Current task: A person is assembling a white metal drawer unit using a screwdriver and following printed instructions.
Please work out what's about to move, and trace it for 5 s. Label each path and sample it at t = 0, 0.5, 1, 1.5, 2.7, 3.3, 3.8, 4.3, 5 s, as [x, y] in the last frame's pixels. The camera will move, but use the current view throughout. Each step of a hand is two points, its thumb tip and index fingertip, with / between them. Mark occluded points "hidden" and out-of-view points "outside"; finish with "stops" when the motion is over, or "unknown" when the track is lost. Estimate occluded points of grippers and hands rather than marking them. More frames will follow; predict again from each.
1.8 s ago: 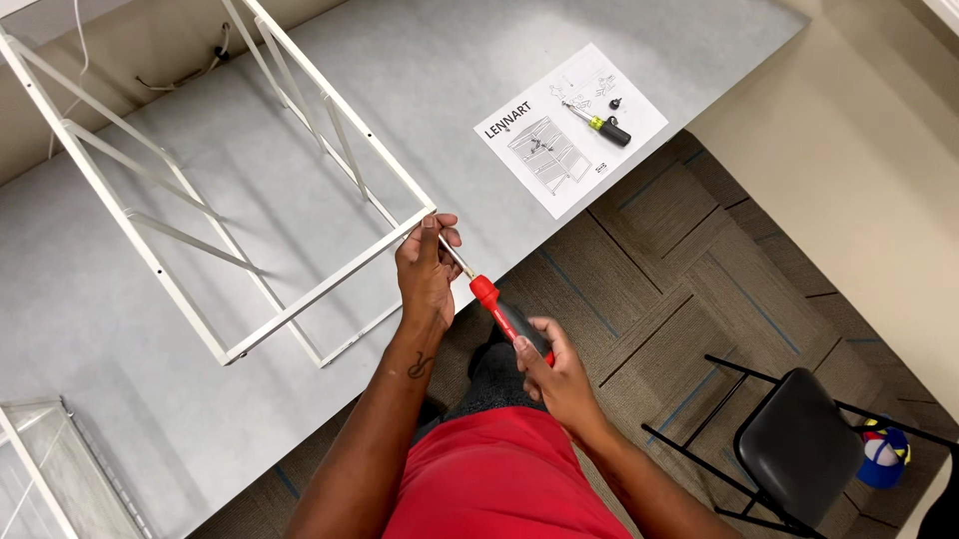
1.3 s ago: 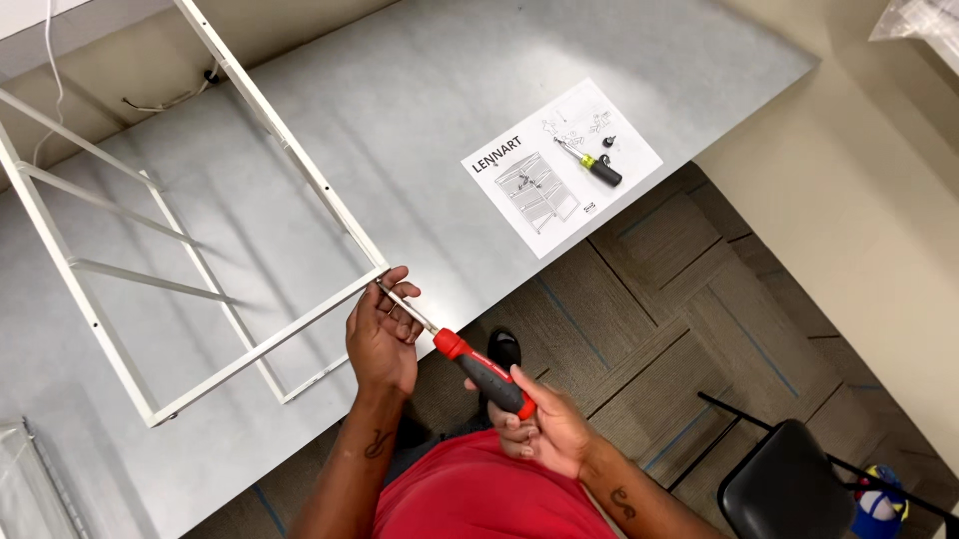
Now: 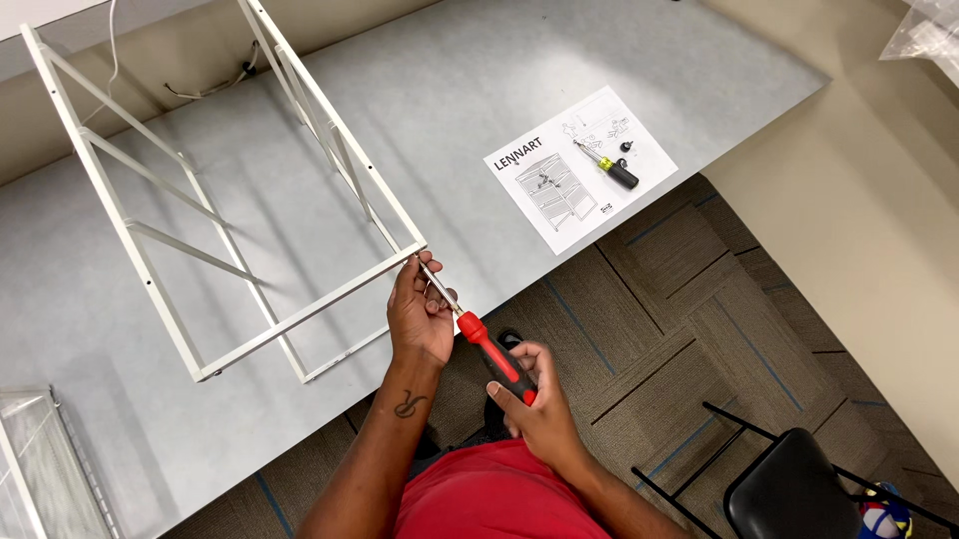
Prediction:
red and black screwdriver: [482, 341] [519, 356] [606, 318] [644, 297] [398, 409] [338, 450] [335, 454] [333, 443] [347, 435]
left hand: [416, 258]/[426, 256] [479, 280]/[482, 288] [532, 249]/[541, 253] [525, 210]/[529, 214] [354, 368]/[379, 390] [295, 395]/[319, 421] [278, 387]/[306, 413] [276, 381]/[307, 401] [278, 378]/[301, 400]
right hand: [492, 385]/[513, 358] [518, 396]/[519, 391] [605, 346]/[606, 346] [646, 323]/[644, 321] [411, 448]/[415, 426] [345, 506]/[354, 480] [369, 480]/[327, 488] [332, 496]/[354, 452] [390, 459]/[345, 477]

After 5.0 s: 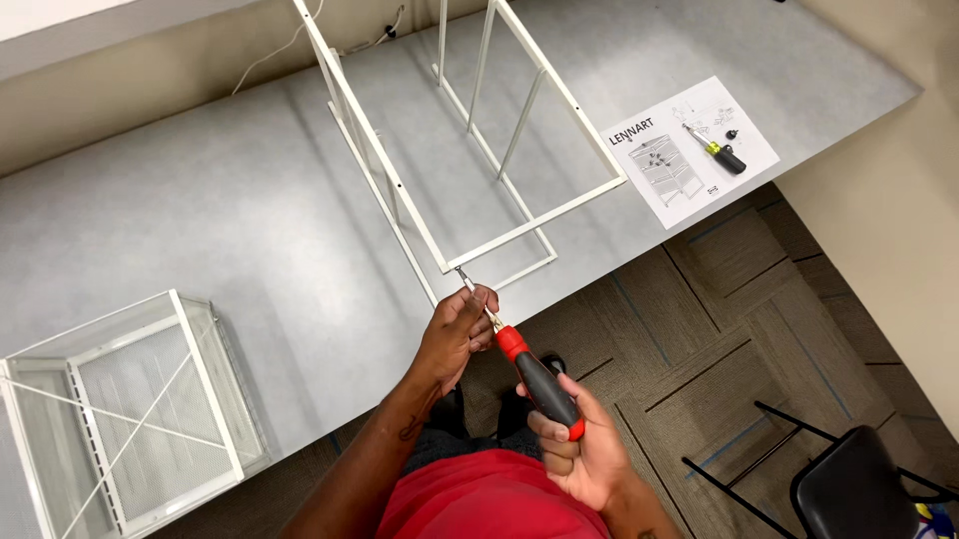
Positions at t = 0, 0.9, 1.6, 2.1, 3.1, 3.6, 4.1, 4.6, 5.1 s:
left hand: [482, 289]/[492, 314] [480, 281]/[491, 304] [477, 277]/[486, 300] [476, 272]/[485, 295] [465, 264]/[482, 285] [461, 262]/[483, 268] [460, 285]/[481, 284] [467, 288]/[482, 294] [467, 287]/[483, 292]
right hand: [561, 379]/[519, 391] [552, 410]/[563, 382] [571, 397]/[529, 435] [555, 400]/[532, 418] [535, 409]/[545, 393] [525, 401]/[532, 395] [549, 402]/[529, 392] [548, 403]/[527, 392] [550, 402]/[521, 391]

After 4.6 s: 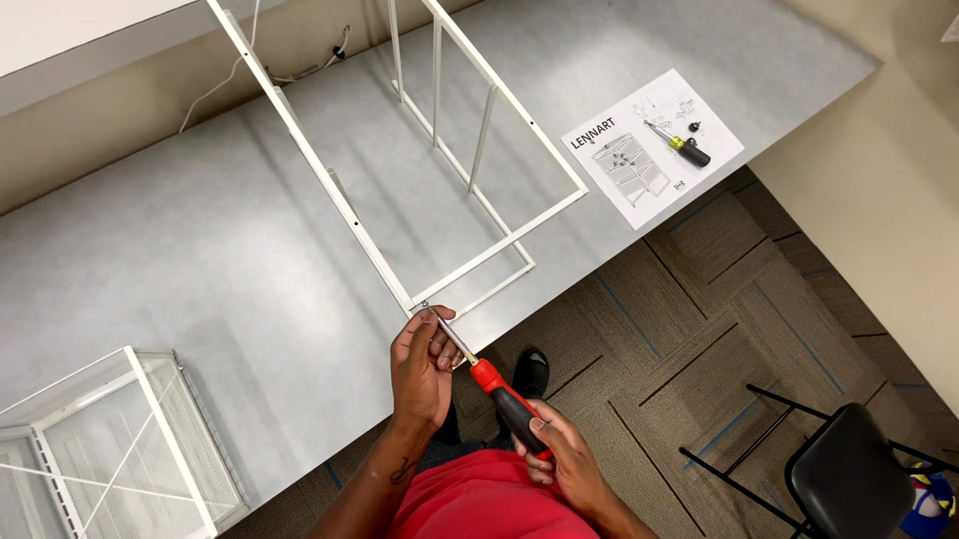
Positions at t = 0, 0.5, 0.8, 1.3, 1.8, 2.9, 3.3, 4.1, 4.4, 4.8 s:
red and black screwdriver: [493, 383] [493, 384] [495, 380] [489, 380] [498, 374] [486, 381] [507, 390] [642, 279] [647, 222] [640, 206]
left hand: [435, 313]/[451, 317] [435, 312]/[453, 315] [445, 318]/[463, 322] [448, 318]/[463, 330] [446, 313]/[461, 328] [424, 292]/[444, 290] [454, 307]/[470, 312] [634, 216]/[641, 219] [592, 241]/[592, 247] [508, 316]/[516, 316]
right hand: [531, 421]/[509, 411] [533, 420]/[504, 409] [537, 411]/[501, 418] [516, 420]/[499, 416] [530, 421]/[527, 411] [502, 437]/[522, 423] [517, 432]/[517, 408] [639, 293]/[630, 291] [643, 235]/[638, 243] [636, 215]/[637, 227]

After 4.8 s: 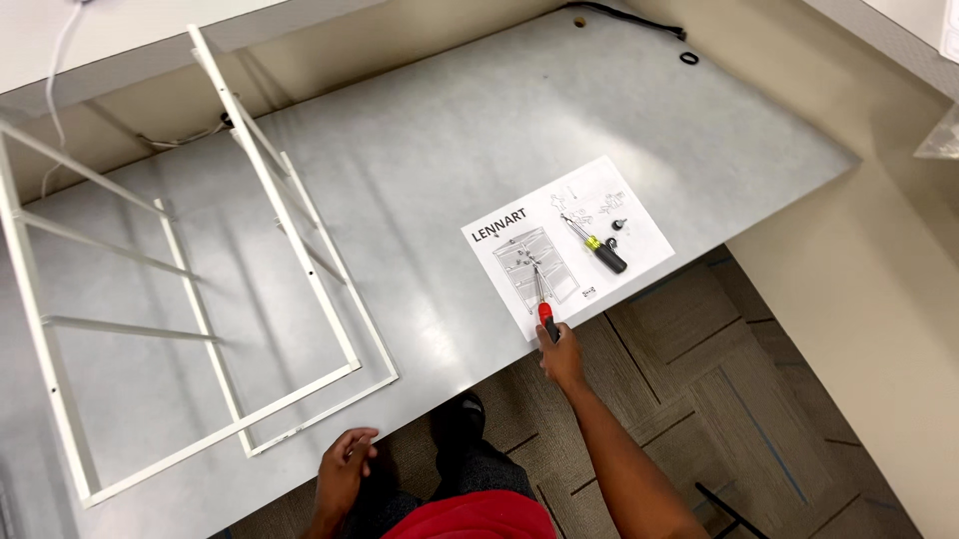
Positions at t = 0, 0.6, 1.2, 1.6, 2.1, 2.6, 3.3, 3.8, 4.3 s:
red and black screwdriver: [545, 313] [449, 387] [35, 491] [187, 468] [461, 362] [493, 348] [445, 398] [446, 495] [441, 496]
white metal drawer frame: [192, 266] [192, 266] [207, 285] [110, 404] [216, 362] [236, 317] [237, 277] [240, 261] [240, 261]
left hand: [367, 435]/[380, 434] [272, 425]/[256, 428] [259, 435]/[244, 431] [189, 470]/[212, 480] [162, 469]/[191, 483] [177, 473]/[194, 485] [400, 349]/[384, 336] [367, 380]/[373, 355] [420, 427]/[438, 428]
right hand: [538, 325]/[542, 335] [425, 415]/[420, 415] outside/[91, 521] [136, 506]/[179, 495] [422, 369]/[435, 375] [463, 344]/[472, 343] [431, 401]/[434, 395] [441, 525]/[447, 482] [438, 526]/[439, 485]

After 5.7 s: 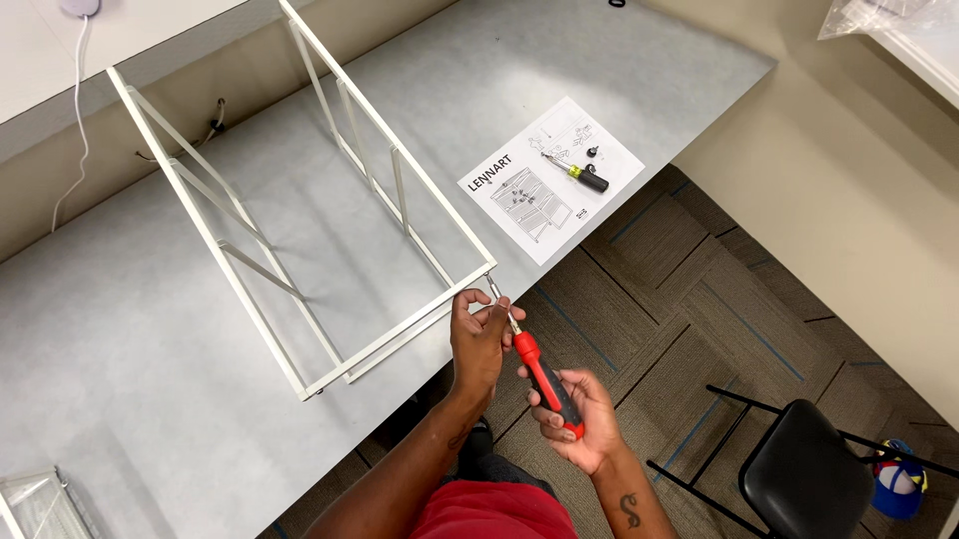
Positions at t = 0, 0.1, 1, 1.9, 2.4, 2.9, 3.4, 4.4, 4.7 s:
red and black screwdriver: [532, 356] [536, 351] [532, 335] [529, 343] [525, 347] [521, 351] [522, 349] [523, 354] [519, 357]
small metal screw: [489, 275] [488, 272] [478, 259] [472, 271] [469, 275] stops
left hand: [504, 298]/[490, 301] [504, 294]/[484, 291] [491, 271]/[478, 249] [484, 280]/[474, 258] [479, 284]/[468, 263] stops
right hand: [560, 374]/[521, 371] [569, 372]/[534, 365] [553, 382]/[560, 344] [579, 375]/[546, 360] [576, 382]/[545, 368] [570, 387]/[548, 371] [568, 387]/[549, 372] [553, 400]/[559, 383] [563, 391]/[539, 381]

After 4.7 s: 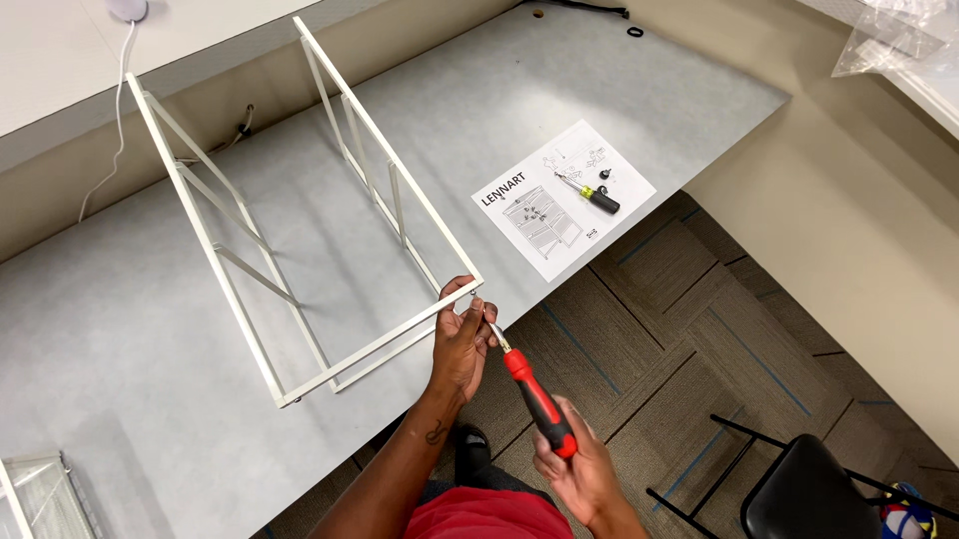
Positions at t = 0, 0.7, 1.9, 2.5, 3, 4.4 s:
red and black screwdriver: [523, 373] [529, 375] [536, 384] [583, 437] [581, 468] [420, 451]
left hand: [481, 298]/[475, 281] [482, 299]/[477, 284] [485, 303]/[474, 290] [508, 319]/[513, 315] [547, 286]/[529, 265] [341, 400]/[365, 388]
right hand: [566, 410]/[541, 398] [548, 424]/[563, 414] [556, 428]/[569, 414] [600, 478]/[603, 479] [599, 509]/[599, 512] [438, 490]/[430, 473]

